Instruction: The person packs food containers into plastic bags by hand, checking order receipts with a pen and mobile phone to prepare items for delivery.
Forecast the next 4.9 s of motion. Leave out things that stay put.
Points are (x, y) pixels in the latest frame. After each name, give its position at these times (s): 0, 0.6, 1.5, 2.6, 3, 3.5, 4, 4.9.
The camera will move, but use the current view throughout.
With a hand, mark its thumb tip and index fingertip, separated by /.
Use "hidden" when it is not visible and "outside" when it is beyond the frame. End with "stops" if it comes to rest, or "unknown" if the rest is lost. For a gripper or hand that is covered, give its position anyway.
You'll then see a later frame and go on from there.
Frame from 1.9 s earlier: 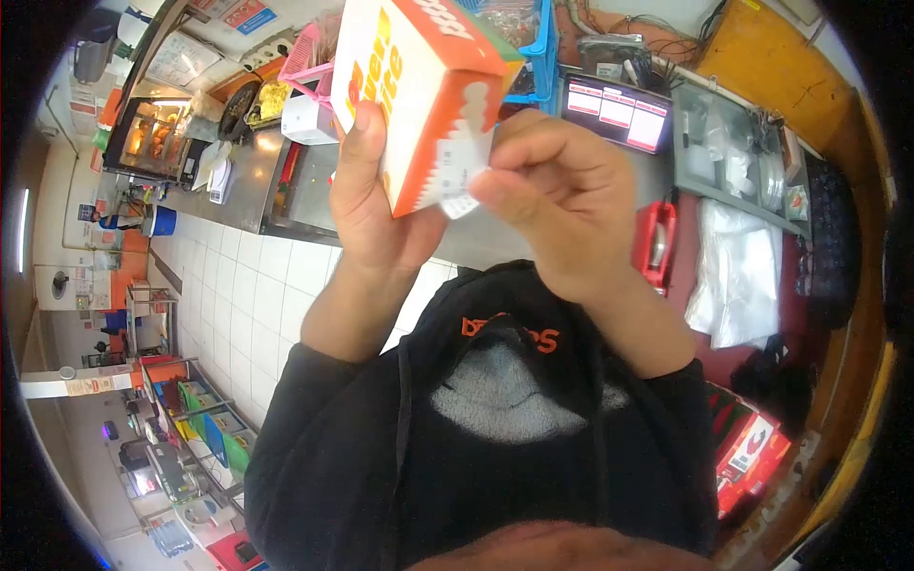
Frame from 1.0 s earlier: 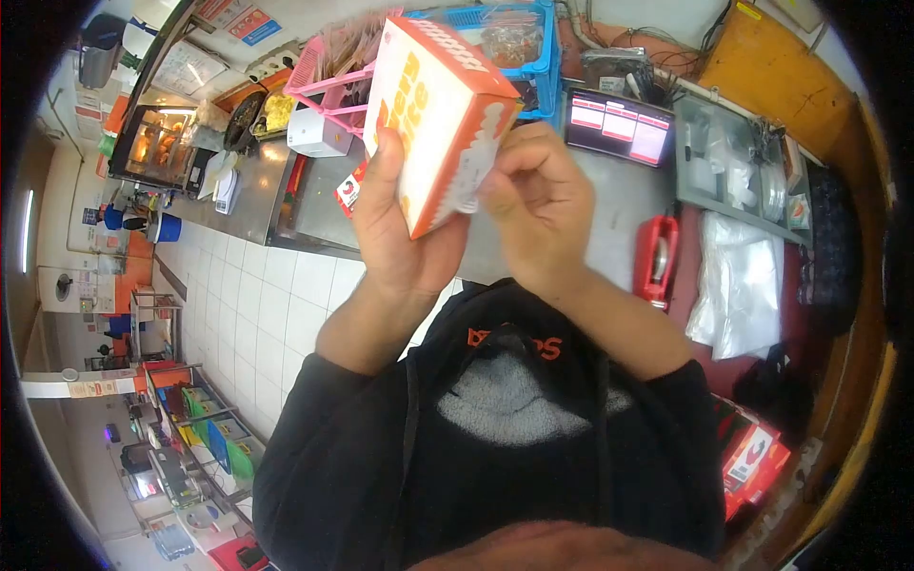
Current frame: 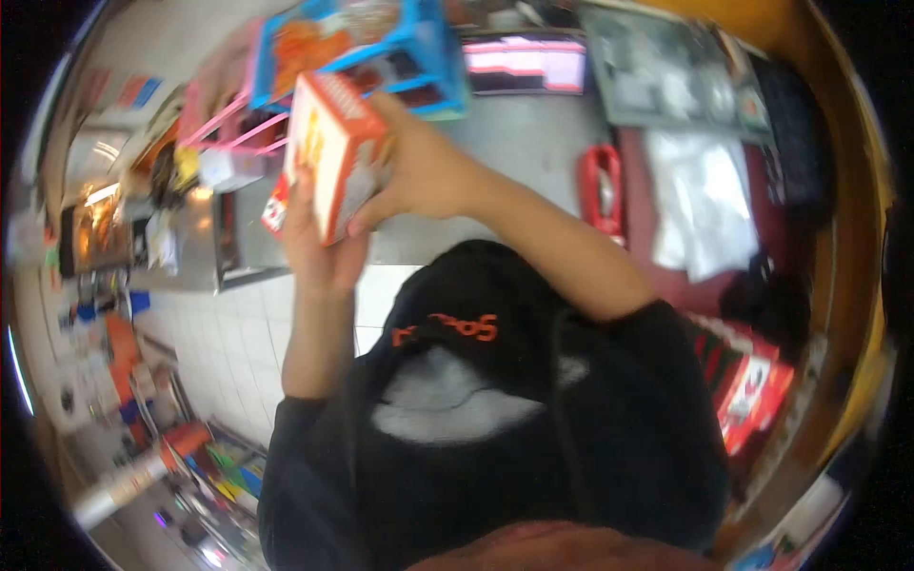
cream and orange food box: (334, 150) (469, 215) stops
left hand: (289, 170)/(333, 133) (454, 212)/(426, 184) (405, 332)/(412, 337) (418, 321)/(422, 325) (453, 306)/(455, 311) (433, 322)/(432, 323) (358, 370)/(361, 365) (350, 281)/(343, 276)
right hand: (356, 232)/(357, 125) (534, 111)/(537, 79) (528, 114)/(545, 95) (524, 115)/(541, 93) (524, 117)/(541, 91) (524, 114)/(536, 94) (670, 175)/(669, 159) (774, 222)/(768, 228)

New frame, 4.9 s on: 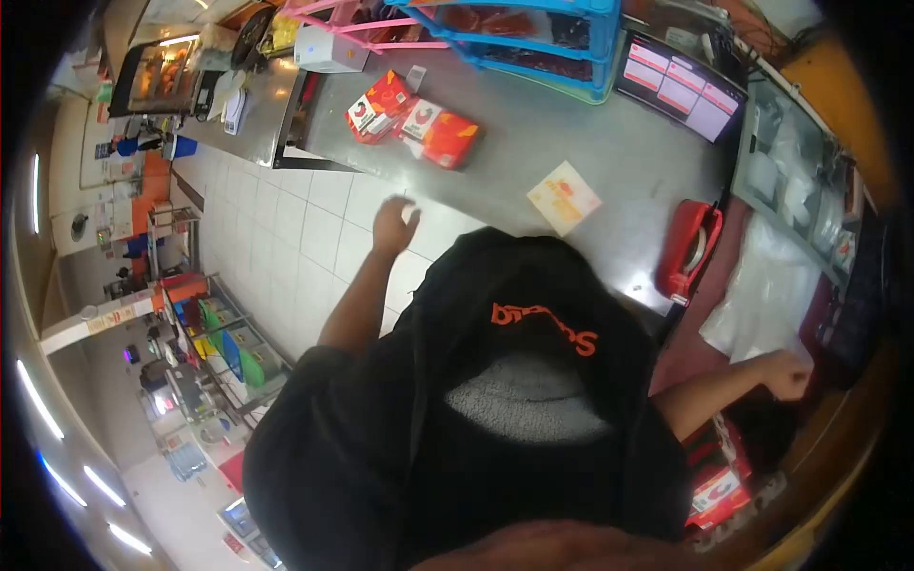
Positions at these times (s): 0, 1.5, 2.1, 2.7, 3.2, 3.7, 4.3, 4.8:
clear plastic carrier bag: hidden (269, 165) (265, 63) (298, 179) (276, 173) (277, 201) (311, 212) (316, 218)
left hand: (418, 213)/(412, 204) (262, 115)/(275, 115) (259, 92)/(272, 86) (296, 174)/(310, 119) (245, 144)/(219, 125) (268, 186)/(273, 185) (303, 192)/(308, 193) (300, 186)/(311, 189)
right hand: (810, 365)/(803, 365) (277, 138)/(294, 141) (318, 92)/(322, 79) (309, 192)/(312, 189) (308, 148)/(316, 146) (282, 186)/(287, 184) (306, 181)/(310, 185) (314, 198)/(321, 200)

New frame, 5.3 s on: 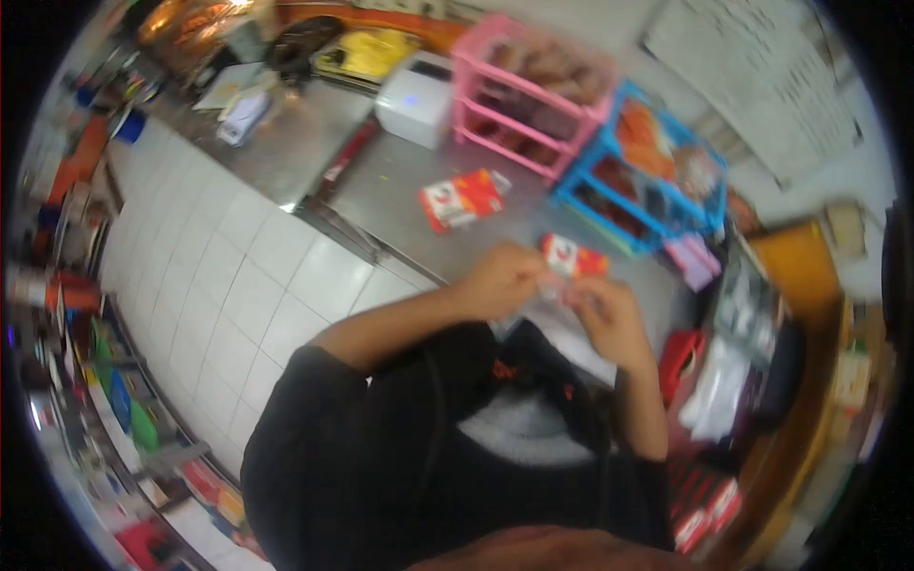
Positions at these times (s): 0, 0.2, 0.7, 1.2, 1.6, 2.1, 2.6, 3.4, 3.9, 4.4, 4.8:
clear plastic carrier bag: (554, 321) (558, 312) (569, 340) (578, 351) (576, 354) (574, 350) (577, 286) (562, 259) (561, 218) (561, 225) (569, 223)
left hand: (549, 280)/(546, 285) (562, 284)/(566, 286) (564, 300)/(561, 308) (577, 319)/(553, 331) (585, 316)/(563, 325) (576, 296)/(569, 305) (569, 275)/(568, 277) (550, 218)/(541, 220) (561, 269)/(561, 257) (508, 233)/(511, 232) (536, 220)/(533, 213)
right hand: (572, 299)/(570, 296) (597, 275)/(589, 275) (610, 287)/(605, 291) (616, 305)/(607, 303) (609, 318)/(604, 315) (599, 320)/(599, 323) (588, 299)/(610, 284) (570, 287)/(571, 282) (578, 274)/(589, 269) (622, 251)/(619, 246) (586, 256)/(597, 254)

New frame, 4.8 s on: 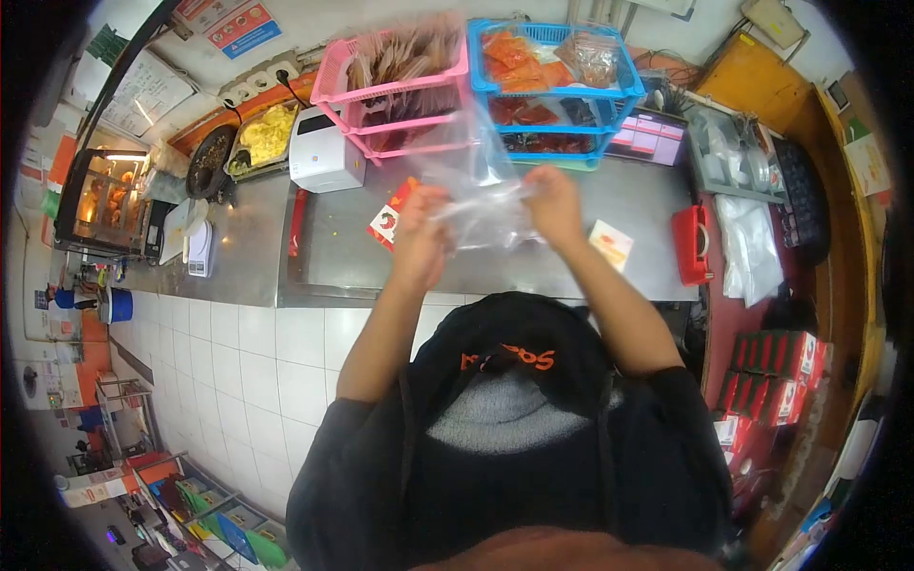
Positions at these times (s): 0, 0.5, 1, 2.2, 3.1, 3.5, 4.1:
clear plastic carrier bag: (474, 186) (470, 186) (498, 173) (515, 181) (537, 146) (527, 202) (627, 196)
left hand: (438, 203)/(432, 199) (448, 197)/(433, 200) (385, 194)/(382, 183) (478, 173)/(466, 125) (508, 244)/(522, 202) (481, 223)/(501, 200) (609, 253)/(607, 243)
right hand: (513, 204)/(522, 195) (523, 196)/(526, 178) (611, 181)/(630, 202) (587, 131)/(580, 88) (578, 137)/(575, 123) (597, 272)/(565, 219) (671, 231)/(691, 220)

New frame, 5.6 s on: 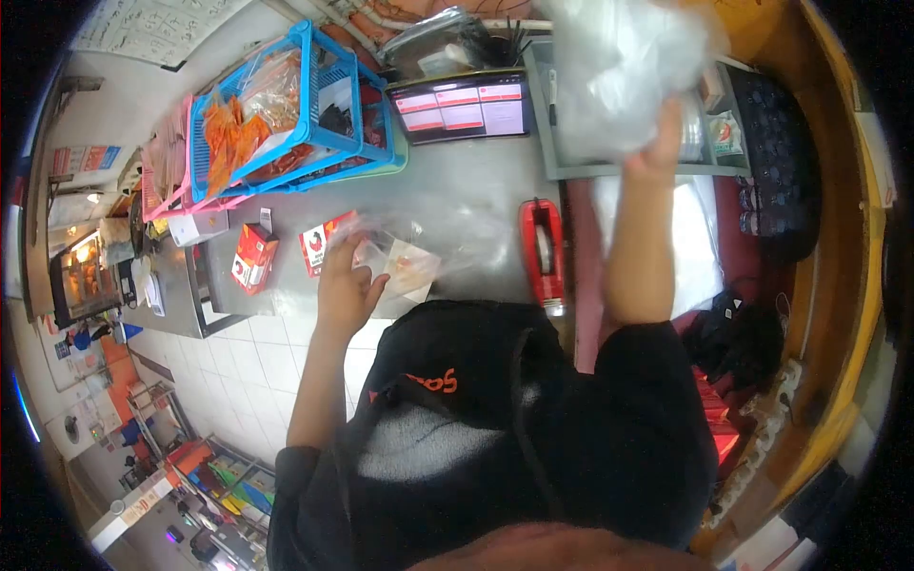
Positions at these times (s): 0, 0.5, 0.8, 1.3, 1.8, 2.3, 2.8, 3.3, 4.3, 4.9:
clear plastic carrier bag: (436, 243) (436, 243) (436, 243) (436, 243) (436, 243) (423, 245) (425, 243) (426, 245) (294, 300) (275, 297)
bundle of thin translucent plastic: (626, 71) (439, 166) (544, 117) (634, 81) (630, 97) (630, 97) (619, 55) (642, 68) (600, 105) (600, 105)
small translucent plastic sheet: hidden (436, 267) (482, 238) (492, 252) (426, 222) (411, 224) hidden hidden hidden hidden
left hand: (381, 281)/(362, 290) (410, 284)/(388, 233) (453, 261)/(438, 216) (468, 240)/(466, 230) (389, 221)/(391, 206) (372, 234)/(373, 226) (367, 264)/(365, 260) (383, 270)/(376, 262) (236, 337)/(244, 338) (240, 322)/(251, 329)
right hand: (642, 78)/(641, 43) (450, 159)/(422, 127) (617, 72)/(609, 47) (633, 65)/(643, 45) (443, 202)/(437, 192) (456, 243)/(451, 239) (610, 70)/(623, 75) (693, 74)/(699, 84) (334, 310)/(309, 312) (333, 265)/(301, 227)

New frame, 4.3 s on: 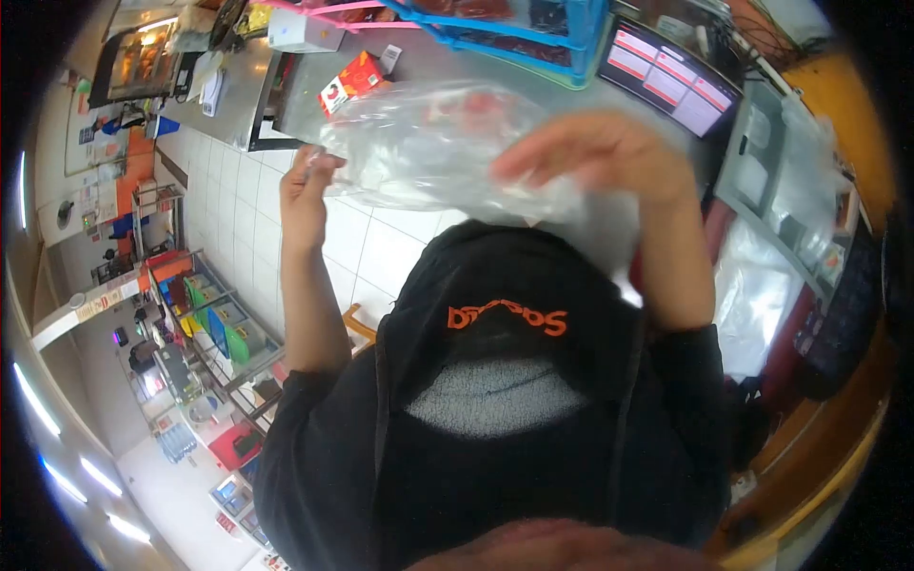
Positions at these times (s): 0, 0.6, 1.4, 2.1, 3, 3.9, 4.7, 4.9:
cream and orange food box: (534, 187) (534, 187) (534, 187) (534, 187) (534, 187) (534, 187) (538, 169) hidden
red chicken takeaway box: (471, 110) (451, 110) (325, 147) (219, 137) (219, 137) hidden hidden hidden
red chicken takeaway box: (351, 84) (351, 84) (351, 84) (338, 97) (344, 118) (372, 140) stops
clear plastic carrier bag: (428, 150) (367, 138) (323, 141) (322, 135) (305, 146) (352, 151) stops
white paper order receipt: (390, 59) (390, 59) (390, 59) (390, 59) (390, 59) (390, 59) (437, 151) (556, 179)
left hand: (328, 159)/(338, 164) (309, 148)/(317, 160) (258, 144)/(277, 153) (248, 177)/(270, 147) (258, 142)/(272, 128) (381, 88)/(370, 61) (412, 188)/(430, 139) (541, 202)/(564, 175)
right hand: (561, 198)/(511, 179) (455, 137)/(441, 81) (351, 171)/(327, 134) (324, 101)/(295, 82) (322, 155)/(329, 91) (403, 145)/(398, 114) (525, 203)/(541, 136) (551, 209)/(578, 162)

